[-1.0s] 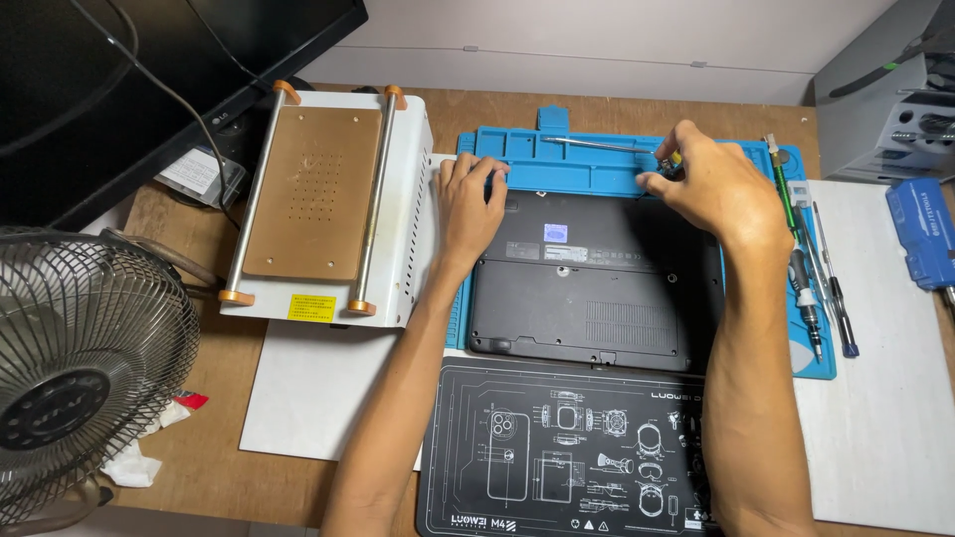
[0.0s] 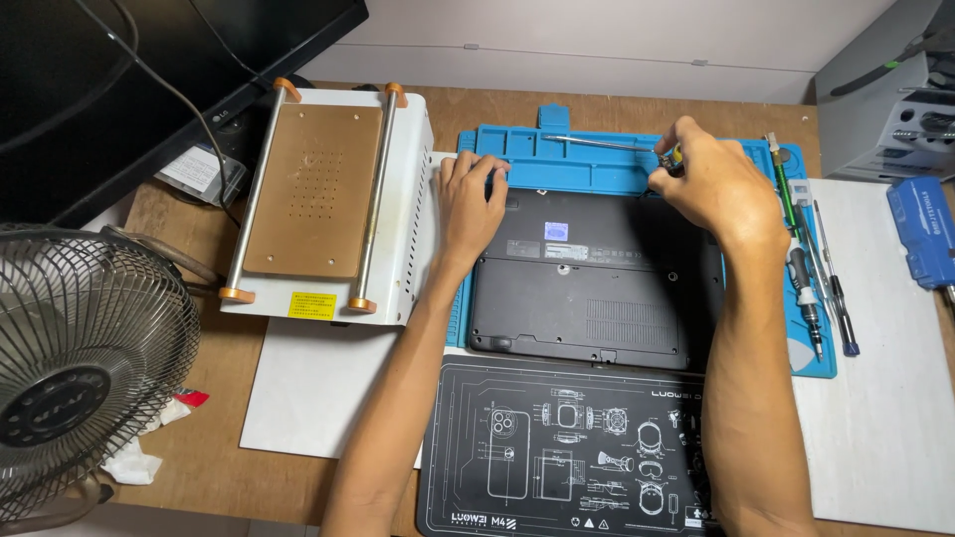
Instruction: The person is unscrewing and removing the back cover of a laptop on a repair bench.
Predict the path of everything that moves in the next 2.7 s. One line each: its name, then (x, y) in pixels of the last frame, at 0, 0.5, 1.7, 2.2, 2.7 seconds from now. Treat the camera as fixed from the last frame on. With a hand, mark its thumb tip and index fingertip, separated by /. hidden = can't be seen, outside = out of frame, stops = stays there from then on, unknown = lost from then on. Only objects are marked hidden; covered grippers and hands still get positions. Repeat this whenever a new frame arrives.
right hand: (664, 176)/(669, 158) (652, 157)/(675, 160) (657, 180)/(667, 155) (662, 177)/(667, 163) (664, 168)/(675, 159)

